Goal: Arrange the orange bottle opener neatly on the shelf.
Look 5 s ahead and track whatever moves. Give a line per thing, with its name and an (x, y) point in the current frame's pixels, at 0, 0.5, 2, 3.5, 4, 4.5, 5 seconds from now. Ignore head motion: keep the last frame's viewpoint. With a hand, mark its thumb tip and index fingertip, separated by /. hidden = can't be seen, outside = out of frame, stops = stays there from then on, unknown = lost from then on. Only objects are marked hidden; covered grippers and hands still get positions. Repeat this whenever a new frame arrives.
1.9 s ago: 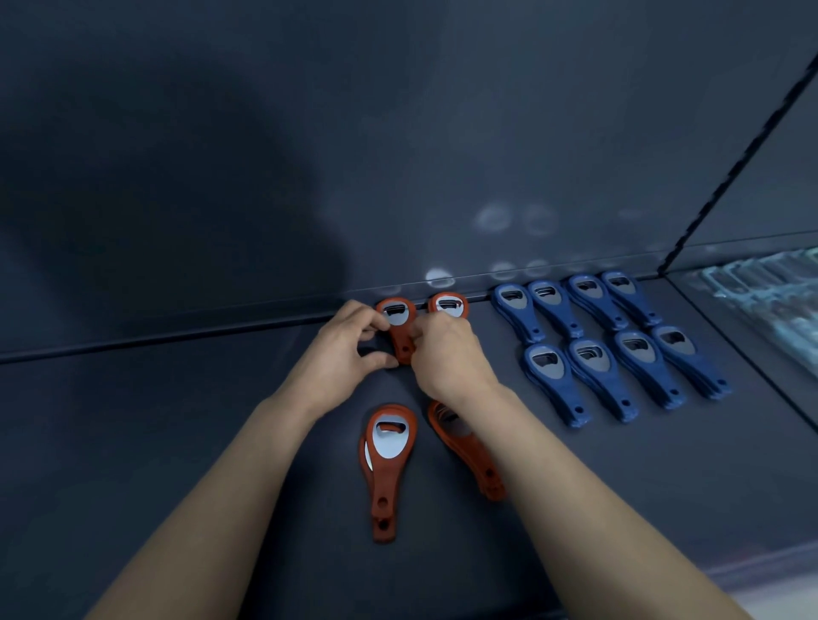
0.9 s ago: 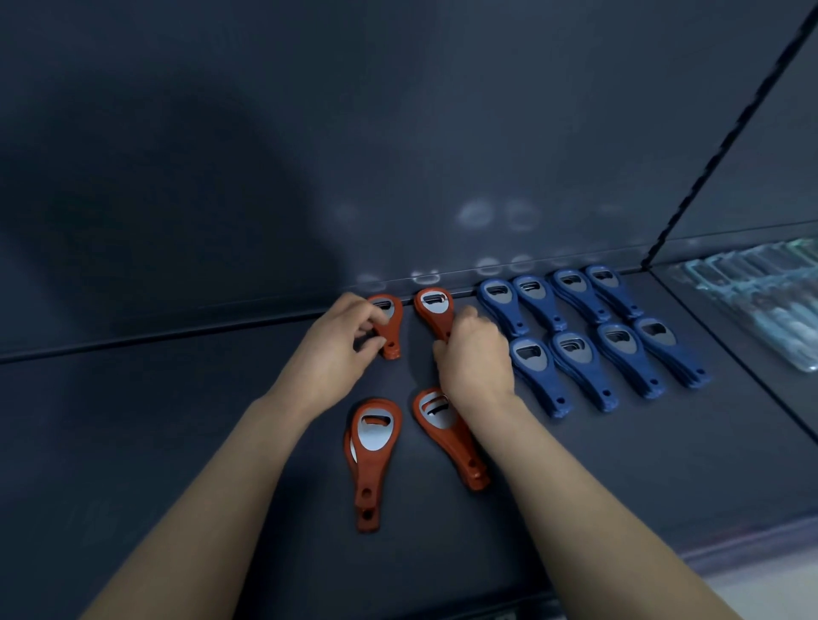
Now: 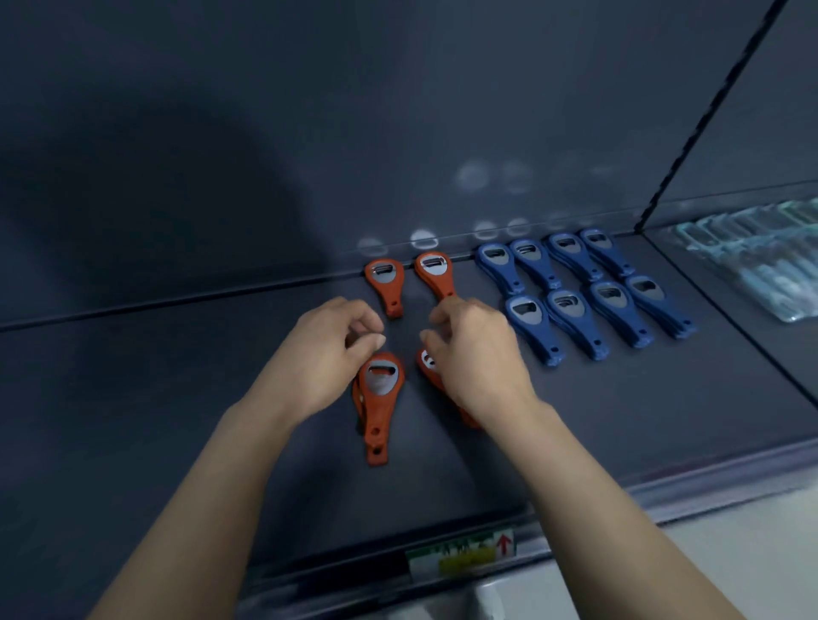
orange bottle opener stack: (378, 403) (376, 395) (416, 356) (417, 348) (411, 345) (414, 345) (407, 353)
orange bottle opener stack: (432, 372) (432, 372) (470, 346) (465, 328) stops
left hand: (378, 332)/(383, 330) (392, 457)/(372, 371) (440, 401)/(417, 340) (383, 368)/(384, 326) (401, 363)/(390, 316) (398, 366)/(386, 320) (378, 363)/(371, 329)
right hand: (427, 326)/(433, 319) (402, 393)/(389, 381) (487, 382)/(475, 344) (451, 367)/(439, 360) (426, 363)/(420, 342) (441, 361)/(424, 358) (441, 354)/(422, 349)

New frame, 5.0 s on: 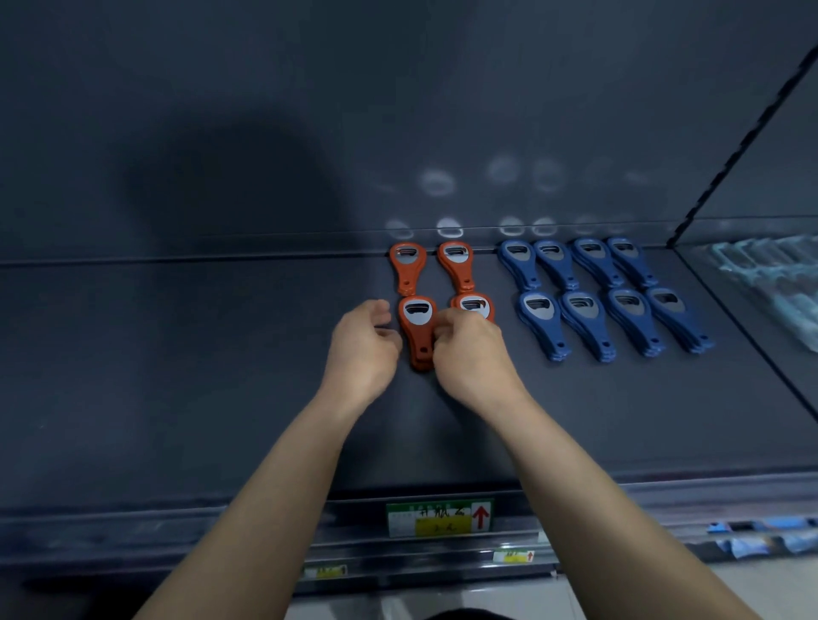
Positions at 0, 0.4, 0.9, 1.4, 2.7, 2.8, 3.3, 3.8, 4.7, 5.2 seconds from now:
orange bottle opener stack: (418, 329) (419, 329) (419, 329) (417, 326) (425, 320) (425, 320) (422, 342) (419, 362) (415, 324) (416, 325)
left hand: (389, 334)/(387, 302) (375, 297)/(386, 273) (384, 289)/(392, 267) (424, 370)/(410, 299) (448, 333)/(444, 290) (446, 331)/(445, 292) (455, 331)/(453, 286) (466, 345)/(457, 286) (426, 364)/(410, 319) (422, 359)/(411, 326)
right hand: (448, 330)/(431, 325) (446, 273)/(432, 271) (443, 276)/(427, 271) (443, 316)/(432, 314) (468, 347)/(503, 338) (471, 346)/(501, 340) (491, 310)/(498, 308) (512, 309)/(499, 294) (472, 356)/(496, 350) (475, 355)/(494, 350)

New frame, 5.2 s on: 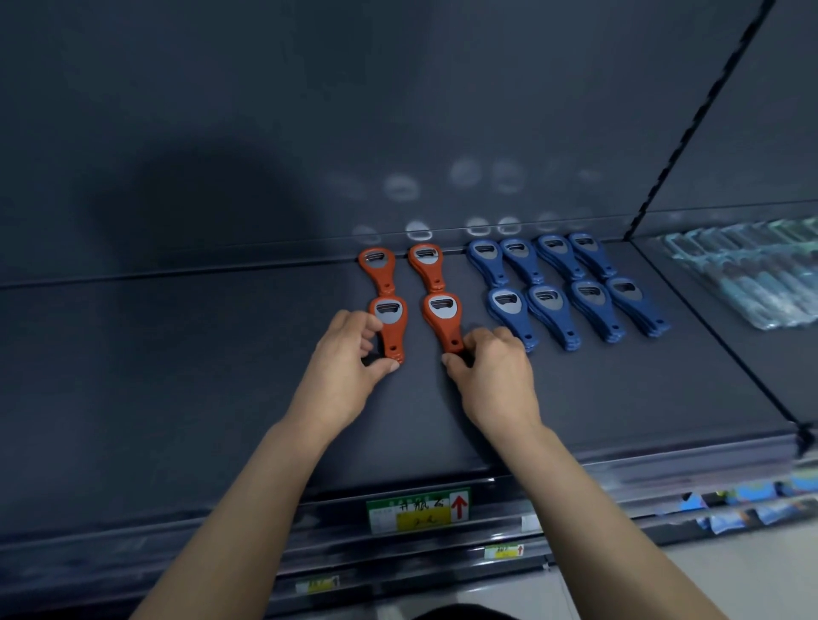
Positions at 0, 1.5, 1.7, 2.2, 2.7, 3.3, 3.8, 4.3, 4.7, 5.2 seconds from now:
left hand: (397, 358)/(384, 327) (484, 345)/(486, 321) (516, 346)/(509, 311) (530, 344)/(516, 321) (548, 335)/(540, 304) (532, 320)/(528, 323) (533, 313)/(530, 315) (525, 295)/(531, 278) (530, 278)/(540, 252) (588, 347)/(590, 308)
right hand: (448, 351)/(466, 345) (522, 339)/(537, 341) (550, 346)/(556, 342) (574, 343)/(589, 343) (570, 341)/(583, 337) (598, 315)/(584, 324) (590, 313)/(580, 313) (592, 318)/(577, 311) (627, 301)/(612, 282) (616, 336)/(633, 337)

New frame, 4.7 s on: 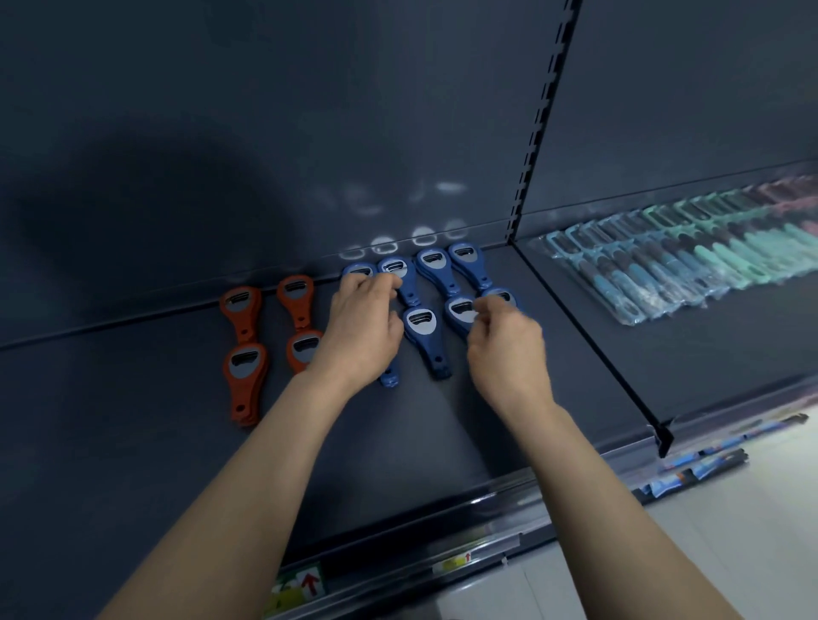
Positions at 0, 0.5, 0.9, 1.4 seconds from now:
left hand: (389, 308)/(400, 277) (455, 373)/(458, 330) (456, 368)/(457, 335) (460, 361)/(463, 333)
right hand: (489, 321)/(478, 300) (485, 356)/(506, 353) (488, 352)/(502, 355) (509, 358)/(514, 344)

